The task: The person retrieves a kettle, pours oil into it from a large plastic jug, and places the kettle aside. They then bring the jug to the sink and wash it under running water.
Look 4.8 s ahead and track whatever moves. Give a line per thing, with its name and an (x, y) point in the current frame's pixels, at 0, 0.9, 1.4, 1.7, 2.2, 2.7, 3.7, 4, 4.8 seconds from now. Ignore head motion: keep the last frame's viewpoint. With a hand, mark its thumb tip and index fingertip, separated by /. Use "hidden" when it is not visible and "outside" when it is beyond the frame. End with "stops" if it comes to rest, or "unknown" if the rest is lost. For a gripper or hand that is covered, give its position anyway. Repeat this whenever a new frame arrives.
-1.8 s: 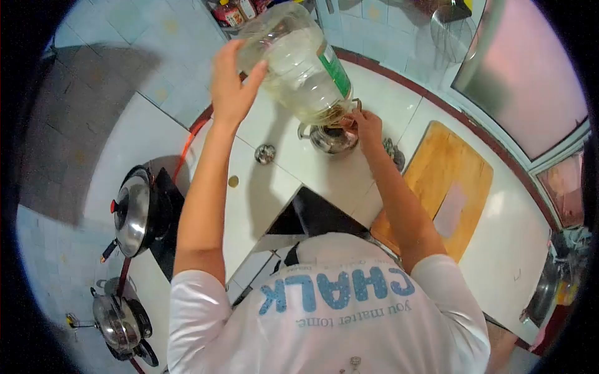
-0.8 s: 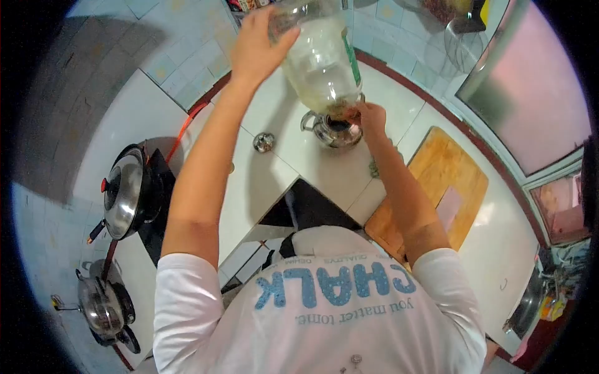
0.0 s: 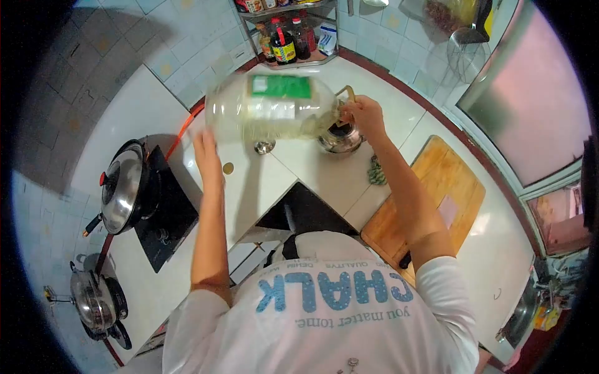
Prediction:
large clear plastic oil jug with green label: (273, 106) (429, 128) (482, 252) (460, 287) (476, 278) (444, 218) (392, 177) (406, 181) (463, 174)
stainless steel kettle: (341, 137) (341, 137) (341, 137) (341, 137) (341, 137) (341, 137) (341, 137) (341, 137) (340, 118)
small steel kettle lid: (264, 146) (266, 140) (342, 114) (347, 124) (344, 122) (344, 122) hidden hidden (345, 120)
gold jug cap: (227, 168) (227, 168) (227, 168) (228, 167) (230, 166) (231, 164) (417, 142) (440, 143) (510, 132)
left hand: (206, 131)/(209, 126) (263, 140)/(263, 133) (335, 102)/(340, 98) (345, 115)/(347, 113) (340, 106)/(341, 98) (232, 161)/(227, 156) (402, 141)/(430, 135) (412, 115)/(445, 83) (325, 119)/(321, 129)
right hand: (350, 101)/(346, 106) (518, 97)/(519, 82) (546, 273)/(553, 264) (528, 321)/(536, 313) (532, 313)/(542, 302) (534, 218)/(541, 199) (417, 186)/(417, 171) (447, 191)/(445, 169) (516, 170)/(519, 151)

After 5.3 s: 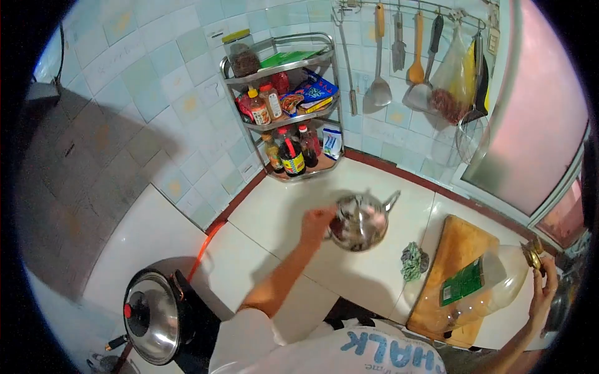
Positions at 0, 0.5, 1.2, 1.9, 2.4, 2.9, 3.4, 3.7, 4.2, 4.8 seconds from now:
large clear plastic oil jug with green label: (475, 285) (483, 286) (489, 287) (494, 277) (530, 348) hidden hidden hidden hidden hidden
stainless steel kettle: (359, 223) (303, 39) (294, 48) (330, 55) (518, 177) hidden hidden hidden hidden hidden
small steel kettle lid: (360, 214) (289, 21) hidden hidden hidden hidden hidden hidden hidden hidden
gold jug cap: (535, 248) (537, 253) (543, 267) (541, 250) hidden hidden hidden hidden hidden hidden
green and grey rag: (414, 262) (414, 262) (414, 262) (414, 262) (411, 266) (514, 313) (538, 330) (544, 324) (522, 350) (541, 328)
left hand: (332, 208)/(330, 221) (264, 13)/(268, 27) (268, 24)/(260, 34) (312, 41)/(302, 33) (416, 276)/(417, 266) (521, 314)/(520, 308) (536, 334)/(541, 328) (542, 329)/(546, 322) (521, 355)/(524, 347) (539, 330)/(541, 326)

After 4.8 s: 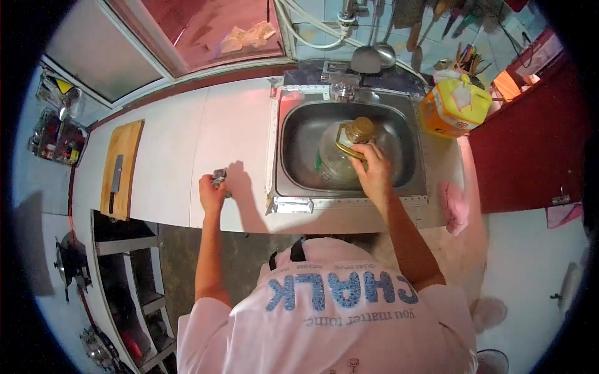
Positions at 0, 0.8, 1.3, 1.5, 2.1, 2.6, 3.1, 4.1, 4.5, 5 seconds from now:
large clear plastic oil jug with green label: (343, 152) (332, 148) (332, 147) (335, 148) (327, 148) (326, 151) (325, 147) (310, 143) (337, 151) (332, 141)
gold jug cap: (362, 128) (354, 126) (346, 130) (343, 132) (333, 138) (309, 144) (313, 140) (261, 149) (285, 163) (293, 164)
green and grey rag: (221, 180) (233, 176) stops
dark steel wool scrubber: (371, 156) (371, 156) (371, 156) (371, 156) (371, 156) (371, 156) (371, 156) (364, 151) (387, 140) (375, 90)
left hand: (221, 183)/(213, 177) (352, 130)/(353, 121) (344, 109)/(324, 123) (327, 108)/(322, 123) (338, 145)/(332, 127) (302, 155)/(309, 134) (310, 147)/(311, 130) (279, 169)/(270, 173) (301, 175)/(298, 179) (299, 169)/(298, 173)
right hand: (354, 159)/(357, 149) (349, 165)/(349, 157) (351, 163)/(350, 157) (351, 170)/(351, 162) (342, 178)/(337, 174) (313, 181)/(313, 181) (321, 175)/(318, 174) (367, 160)/(363, 149) (387, 141)/(387, 136) (370, 89)/(373, 90)

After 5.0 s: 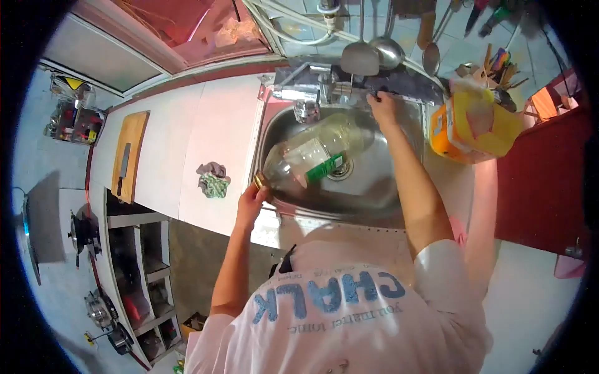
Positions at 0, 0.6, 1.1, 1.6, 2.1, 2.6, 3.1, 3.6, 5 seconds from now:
large clear plastic oil jug with green label: (316, 152) (314, 154) (313, 154) (321, 153) (321, 160) (315, 165) (375, 174) stops
gold jug cap: (259, 180) (263, 178) (266, 175) (268, 162) (265, 163) (248, 182) hidden hidden (249, 188)
dark steel wool scrubber: (376, 94) (358, 85) (351, 126) (309, 132) (350, 136) (356, 94) (420, 139) (470, 125) (470, 127)
left hand: (264, 187)/(266, 189) (258, 171)/(272, 175) (291, 189)/(286, 197) (296, 186)/(287, 189) (276, 189)/(274, 184) (263, 198)/(262, 196) (350, 172)/(362, 153) (477, 113)/(502, 103) (468, 119)/(501, 100)
right hand: (365, 95)/(372, 96) (353, 83)/(359, 92) (344, 129)/(343, 121) (318, 134)/(315, 125) (351, 137)/(352, 130) (349, 104)/(353, 89) (433, 137)/(424, 130) (486, 127)/(483, 116) (483, 124)/(481, 111)

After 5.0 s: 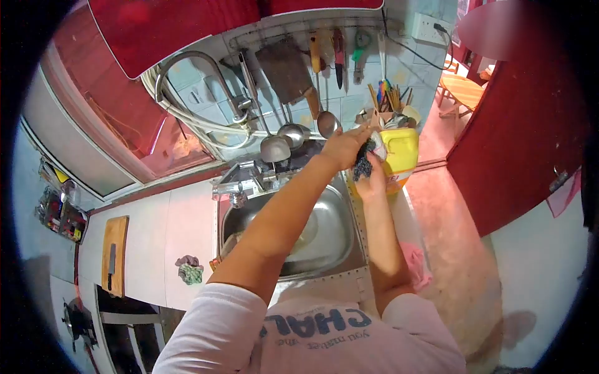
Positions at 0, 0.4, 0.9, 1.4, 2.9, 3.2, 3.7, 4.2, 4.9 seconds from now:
large clear plastic oil jug with green label: (301, 232) (301, 232) (301, 232) (301, 232) (256, 231) (255, 236) (252, 238) (254, 238) (256, 232)
gold jug cap: (215, 264) (215, 264) (215, 264) (215, 264) (229, 258) (222, 257) (225, 264) (228, 264) (235, 256)
dark steel wool scrubber: (363, 162) (364, 161) (364, 160) (311, 213) (269, 213) (295, 213) (257, 229) (265, 225) (253, 219)
left hand: (351, 158)/(371, 127) (352, 153)/(370, 129) (350, 157)/(369, 131) (190, 269)/(187, 260) (226, 248)/(231, 256) (228, 256)/(223, 253) (231, 273)/(226, 258) (229, 275)/(229, 263) (235, 267)/(235, 253)
right hand: (368, 153)/(367, 144) (369, 150)/(365, 142) (371, 152)/(367, 144) (314, 204)/(307, 203) (268, 217)/(266, 214) (296, 214)/(296, 213) (261, 231)/(257, 224) (267, 227)/(262, 224) (257, 219)/(255, 218)

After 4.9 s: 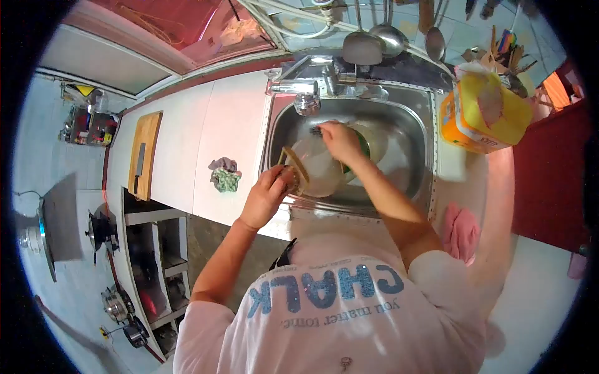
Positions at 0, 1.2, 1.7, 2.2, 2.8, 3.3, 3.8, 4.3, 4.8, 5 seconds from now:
large clear plastic oil jug with green label: (329, 161) (343, 162) (350, 155) (361, 160) (358, 159) (364, 161) (370, 158) (360, 156) (336, 150) (329, 148)
gold jug cap: (288, 181) (286, 170) (293, 174) (306, 177) (306, 183) (314, 191) (315, 183) (308, 190) (285, 184) (274, 176)
dark steel wool scrubber: (318, 131) (309, 144) (312, 151) (330, 133) (334, 148) (332, 139) (335, 173) (355, 144) (321, 141) (368, 117)
left hand: (284, 191)/(288, 175) (297, 163)/(283, 158) (294, 160)/(299, 169) (320, 171)/(313, 170) (305, 163)/(314, 179) (315, 170)/(323, 183) (313, 165)/(325, 182) (306, 172)/(319, 185) (285, 173)/(289, 180) (282, 181)/(275, 172)
right hand: (324, 132)/(320, 129) (316, 157)/(307, 139) (316, 162)/(308, 151) (340, 137)/(335, 126) (336, 163)/(329, 151) (335, 151)/(332, 141) (342, 187)/(332, 176) (358, 157)/(358, 140) (340, 146)/(335, 132) (366, 122)/(363, 112)

